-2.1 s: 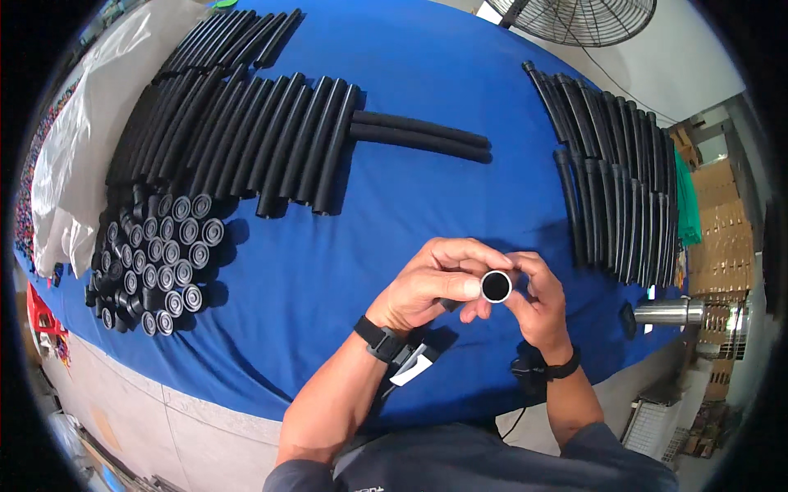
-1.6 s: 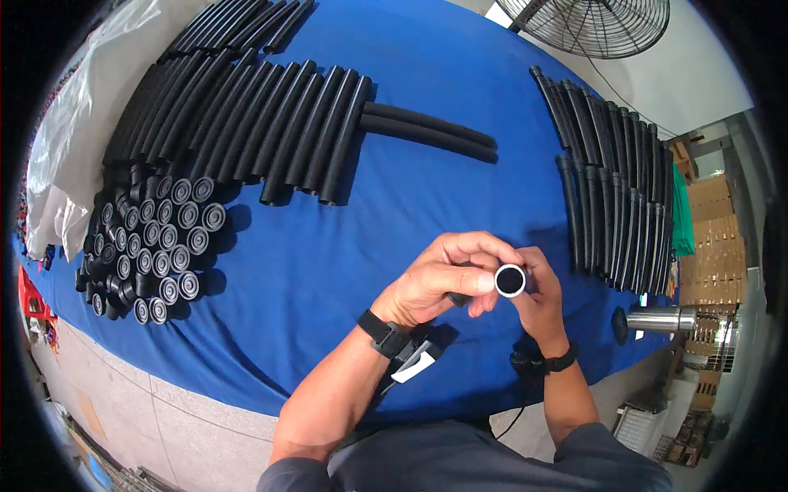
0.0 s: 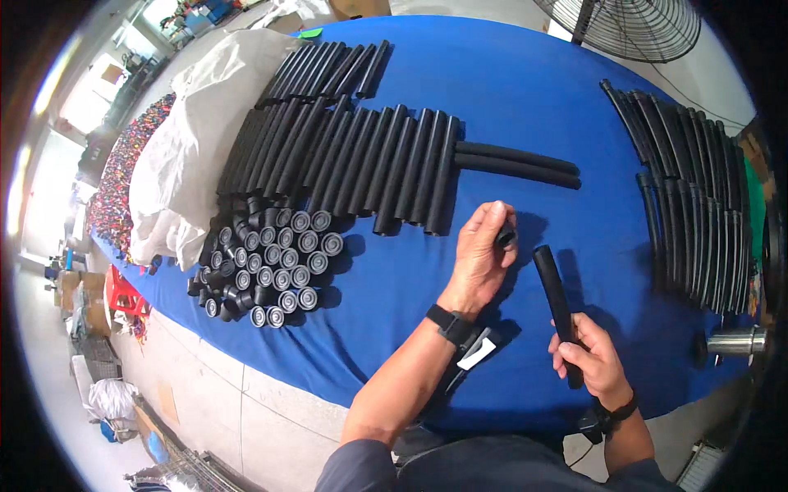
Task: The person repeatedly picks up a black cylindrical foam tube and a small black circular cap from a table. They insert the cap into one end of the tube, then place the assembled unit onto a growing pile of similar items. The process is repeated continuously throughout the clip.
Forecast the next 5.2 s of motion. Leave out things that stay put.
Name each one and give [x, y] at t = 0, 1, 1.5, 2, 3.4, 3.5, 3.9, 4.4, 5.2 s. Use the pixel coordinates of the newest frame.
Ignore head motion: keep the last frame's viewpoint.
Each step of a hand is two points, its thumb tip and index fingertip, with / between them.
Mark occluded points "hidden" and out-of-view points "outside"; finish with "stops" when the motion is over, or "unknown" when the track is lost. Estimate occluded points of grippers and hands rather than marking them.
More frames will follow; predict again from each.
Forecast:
black tube: [560, 314] [526, 307] [526, 307] [529, 311] [525, 295] [524, 296] [536, 303] [539, 298] [544, 293]
black round cap: [505, 234] [492, 235] [495, 237] [487, 252] [490, 236] [487, 242] hidden hidden [499, 236]
left hand: [494, 204]/[508, 211] [472, 200]/[502, 227] [479, 204]/[506, 229] [446, 198]/[495, 218] [475, 204]/[498, 218] [473, 205]/[495, 219] [509, 215]/[514, 228] [519, 223]/[514, 254] [524, 225]/[520, 239]
right hand: [562, 343]/[554, 328] [538, 333]/[521, 325] [533, 333]/[527, 308] [548, 355]/[542, 314] [545, 345]/[539, 316] [544, 349]/[541, 315] [547, 344]/[555, 304] [551, 342]/[557, 301] [563, 342]/[559, 316]

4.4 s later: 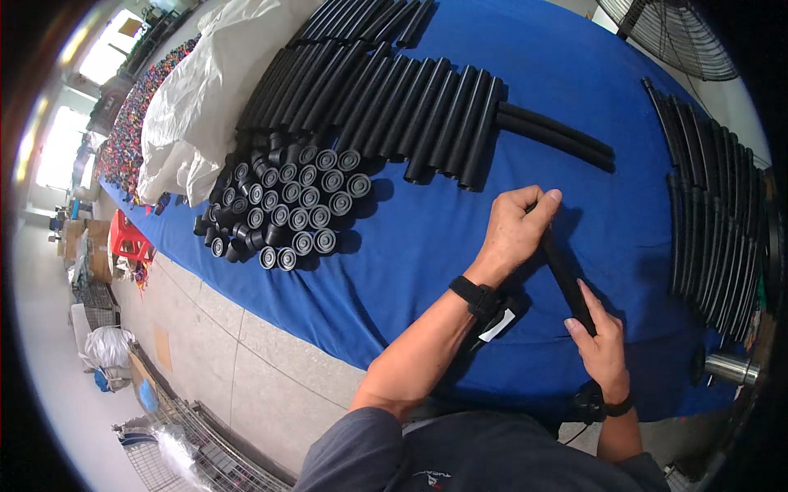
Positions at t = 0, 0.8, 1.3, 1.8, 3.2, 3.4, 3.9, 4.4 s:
black tube: [565, 273] [571, 269] [567, 286] [565, 282] [562, 268] [573, 262] stops
black round cap: hidden [535, 202] [528, 205] [527, 205] [516, 201] [514, 197] [516, 198] [523, 200]
left hand: [557, 193]/[547, 224] [562, 195]/[555, 209] [562, 195]/[555, 210] [556, 197]/[550, 215] [544, 193]/[541, 205] [543, 181]/[539, 193] [546, 189]/[543, 198] [549, 190]/[544, 201]
right hand: [570, 321]/[581, 281] [582, 323]/[581, 297] [576, 333]/[570, 309] [572, 334]/[560, 313] [618, 346]/[626, 289] unknown

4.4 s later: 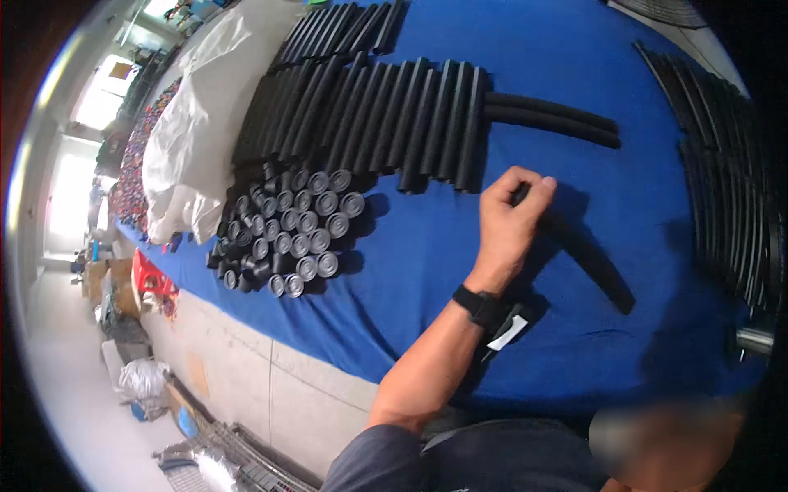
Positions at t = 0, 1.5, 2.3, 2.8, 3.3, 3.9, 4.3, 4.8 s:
black tube: [581, 250] [580, 288] [571, 270] [563, 284] [564, 280] [709, 104] [720, 110] [718, 110]
black round cap: [521, 194] [539, 211] [530, 222] [521, 223] [520, 222] [687, 54] [703, 70] [702, 71]
left hand: [547, 180]/[544, 193] [506, 164]/[556, 206] [530, 176]/[532, 206] [523, 180]/[524, 202] [525, 183]/[525, 198] [547, 190]/[556, 182] [564, 205]/[564, 203] [568, 207]/[566, 207]

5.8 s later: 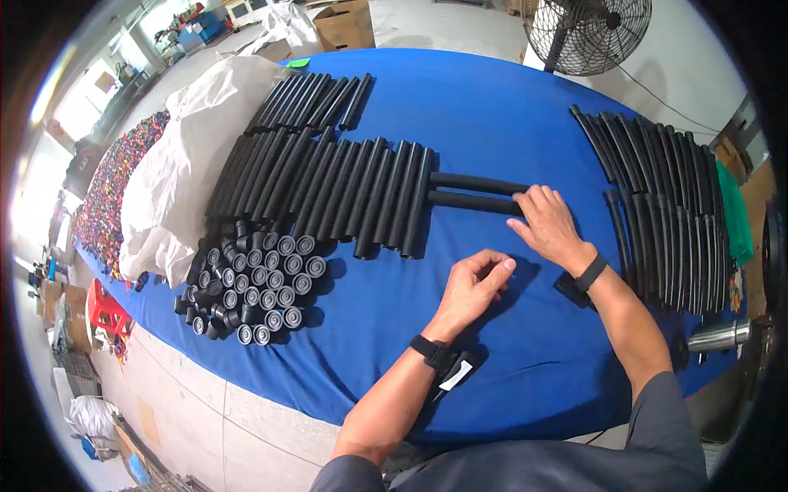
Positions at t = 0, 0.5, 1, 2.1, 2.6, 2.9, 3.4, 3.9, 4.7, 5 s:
black tube: [490, 205] [508, 292] [506, 306] [533, 323] [540, 340] [536, 335] [589, 287] [547, 334] [546, 328] [556, 314]
black round cap: [315, 266] [315, 266] hidden hidden [482, 341] [480, 333] hidden hidden [489, 335] [494, 283]
left hand: [510, 261]/[511, 267] [485, 268]/[477, 268] [331, 272]/[321, 263] [523, 334]/[545, 299] [516, 345]/[542, 316] [515, 327]/[537, 305] [544, 329]/[556, 297] [528, 346]/[551, 309] [524, 332]/[545, 305] [487, 263]/[503, 238]
right hand: [519, 220]/[519, 197] [523, 308]/[531, 289] [522, 335]/[536, 318] [538, 360]/[553, 328] [549, 361]/[549, 344] [547, 376]/[542, 355] [615, 270]/[604, 257] [539, 361]/[551, 339] [551, 355]/[556, 319] [556, 343]/[559, 328]

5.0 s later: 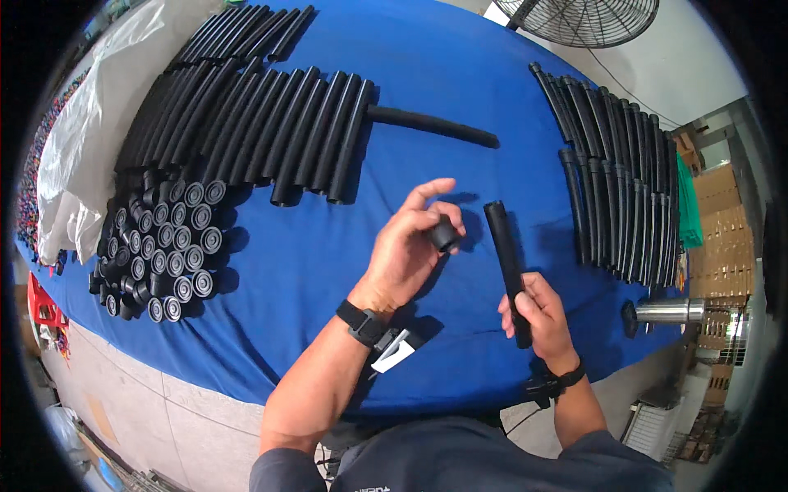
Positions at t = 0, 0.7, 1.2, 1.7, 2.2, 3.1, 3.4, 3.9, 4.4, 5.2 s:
black tube: [510, 273] [513, 281] [453, 286] [447, 293] [443, 289] [438, 289] [440, 287] [456, 302] [467, 285] [470, 286]
black round cap: [443, 235] [446, 234] [405, 215] [401, 219] [402, 220] [390, 222] [390, 219] [402, 231] [416, 210] [420, 210]
left hand: [435, 211]/[454, 183] [423, 191]/[456, 217] [364, 178]/[421, 189] [376, 179]/[407, 210] [385, 182]/[413, 211] [357, 178]/[400, 207] [361, 179]/[402, 209] [376, 173]/[418, 192] [449, 199]/[444, 208] [447, 201]/[444, 213]
right hand: [509, 305]/[511, 289] [521, 300]/[517, 289] [476, 314]/[455, 308] [462, 320]/[446, 306] [456, 324]/[452, 291] [455, 340]/[454, 288] [458, 340]/[458, 290] [479, 336]/[454, 318] [492, 318]/[475, 306] [489, 332]/[469, 311]

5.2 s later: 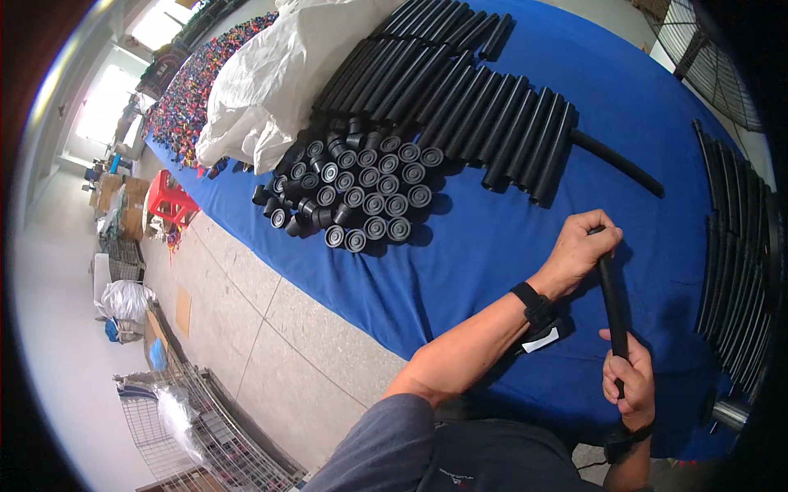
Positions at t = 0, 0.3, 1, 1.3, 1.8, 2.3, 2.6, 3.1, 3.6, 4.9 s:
black tube: [614, 311] [619, 298] [617, 303] [617, 309] [611, 315] [606, 326] [599, 325] [601, 328] [618, 300] [726, 186]
black round cap: [597, 231] [601, 231] [600, 235] [601, 235] [594, 235] [590, 256] [583, 255] [585, 254] [605, 227] [714, 138]
left hand: [620, 231]/[614, 240] [625, 230]/[617, 239] [627, 235]/[620, 243] [627, 235]/[620, 244] [622, 233]/[616, 243] [608, 229]/[604, 240] [595, 225]/[591, 235] [600, 227]/[593, 233] [603, 218]/[611, 217] [623, 259]/[621, 255]
right hand: [613, 358]/[603, 336] [613, 349]/[622, 318] [612, 352]/[612, 332] [610, 359]/[608, 337] [615, 359]/[609, 335] [613, 355]/[595, 346] [604, 350]/[581, 342] [607, 349]/[587, 345] [626, 335]/[631, 330] [720, 193]/[730, 191]

